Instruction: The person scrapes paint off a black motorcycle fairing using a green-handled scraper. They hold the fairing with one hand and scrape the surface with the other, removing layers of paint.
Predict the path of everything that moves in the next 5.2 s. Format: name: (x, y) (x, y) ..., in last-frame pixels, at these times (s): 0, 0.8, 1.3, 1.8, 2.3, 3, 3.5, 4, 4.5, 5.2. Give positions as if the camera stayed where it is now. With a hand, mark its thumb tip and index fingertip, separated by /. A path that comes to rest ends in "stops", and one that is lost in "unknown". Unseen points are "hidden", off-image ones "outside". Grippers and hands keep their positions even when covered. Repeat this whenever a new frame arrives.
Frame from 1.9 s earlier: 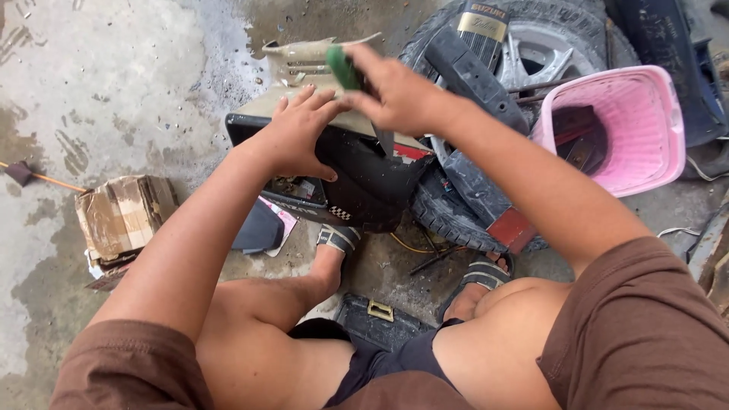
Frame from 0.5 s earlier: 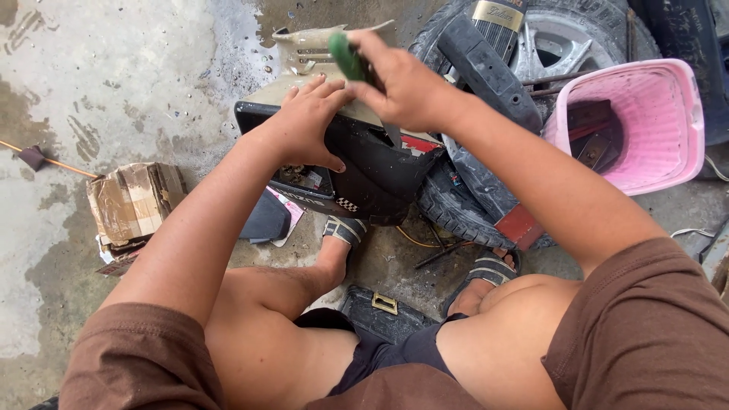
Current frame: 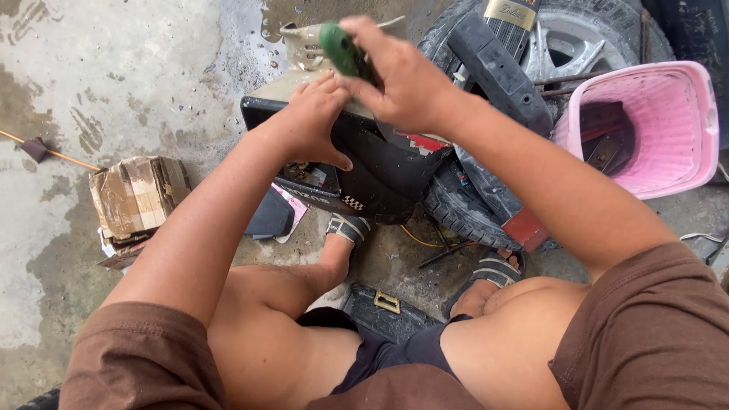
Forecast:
green-handled scraper: (360, 73) (367, 88) (331, 93) (357, 91) (371, 95) (359, 93) (370, 100) (378, 106) (363, 105) (372, 98)
left hand: (350, 169)/(354, 90) (353, 165)/(363, 82) (343, 78)/(349, 79) (368, 73)/(369, 81) (379, 81)/(379, 91) (363, 77)/(368, 88) (376, 88)/(377, 97) (391, 96)/(387, 103) (370, 93)/(371, 101) (378, 85)/(380, 93)
right hand: (346, 80)/(341, 39) (352, 98)/(344, 59) (376, 115)/(377, 61) (419, 169)/(418, 122) stops

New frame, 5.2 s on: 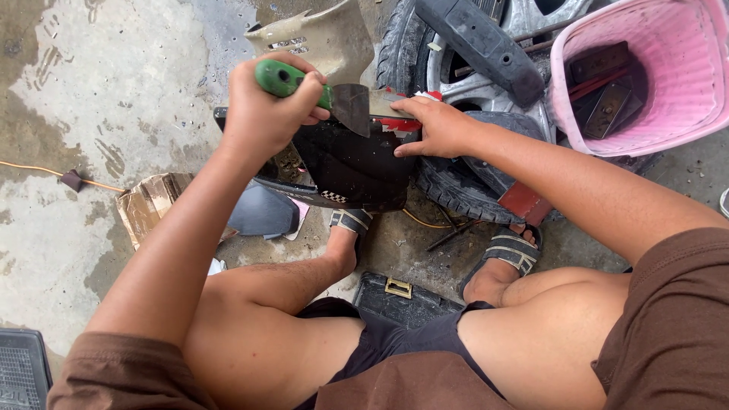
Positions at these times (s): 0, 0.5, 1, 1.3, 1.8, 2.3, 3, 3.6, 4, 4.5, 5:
green-handled scraper: (316, 95) (341, 85) (336, 85) (318, 75) (351, 93) (335, 85) (363, 87) (341, 76) (359, 85) (392, 107) (358, 83)
left hand: (319, 79)/(323, 88) (341, 65)/(339, 73) (333, 65)/(333, 73) (319, 56)/(318, 59) (352, 72)/(352, 82) (335, 65)/(332, 72) (364, 68)/(365, 77) (343, 57)/(341, 64) (366, 70)/(365, 75) (392, 89)/(392, 92) (359, 66)/(357, 73)
right hand: (396, 155)/(390, 106) (396, 157)/(391, 107) (396, 156)/(392, 106) (396, 155)/(391, 106) (396, 156)/(388, 108) (396, 155)/(391, 106) (398, 158)/(391, 111) (409, 153)/(408, 113) (408, 153)/(408, 117) (410, 155)/(418, 124) (423, 156)/(420, 125)

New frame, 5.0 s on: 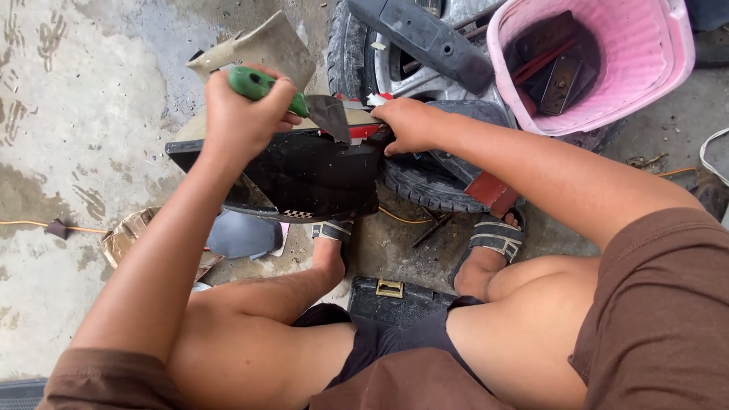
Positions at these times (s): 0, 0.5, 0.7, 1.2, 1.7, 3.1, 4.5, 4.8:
green-handled scraper: (292, 101) (321, 103) (327, 104) (338, 101) (335, 109) (211, 133) (286, 127) (254, 124)
left hand: (288, 84)/(289, 90) (318, 89)/(319, 96) (324, 86)/(325, 94) (335, 85)/(338, 93) (333, 92)/(333, 100) (192, 113)/(202, 124) (285, 106)/(287, 116) (247, 102)/(251, 113)
right hand: (386, 156)/(379, 126) (407, 119)/(376, 99) (411, 118)/(378, 99) (412, 120)/(382, 99) (416, 123)/(383, 103) (374, 148)/(363, 113) (387, 165)/(374, 117) (388, 165)/(377, 123)

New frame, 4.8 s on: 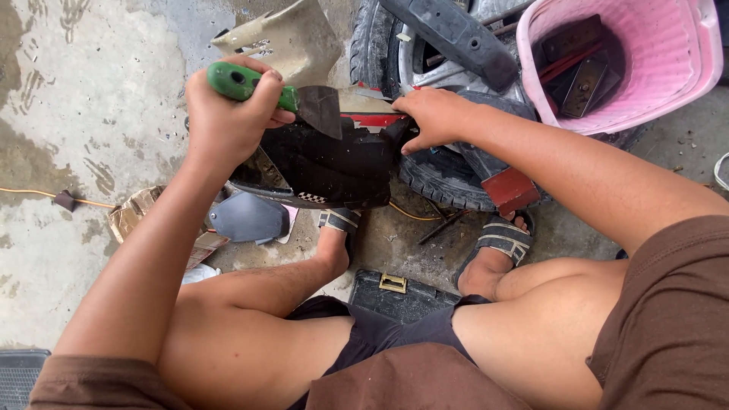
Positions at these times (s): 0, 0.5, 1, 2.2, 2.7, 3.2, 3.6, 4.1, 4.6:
green-handled scraper: (280, 97) (278, 93) (332, 100) (285, 129) (294, 152) (303, 150) (309, 144) (309, 135) (318, 121)
left hand: (276, 73)/(278, 85) (276, 69)/(276, 76) (331, 78)/(328, 84) (287, 121)/(290, 113) (299, 192)/(269, 121) (275, 162)/(258, 90) stops
right hand: (404, 155)/(396, 112) (402, 155)/(397, 113) (404, 154)/(400, 115) (373, 136)/(362, 81) (267, 175)/(299, 153) (256, 140)/(298, 155) (261, 135)/(304, 151) (277, 132)/(309, 144) (286, 138)/(298, 129)

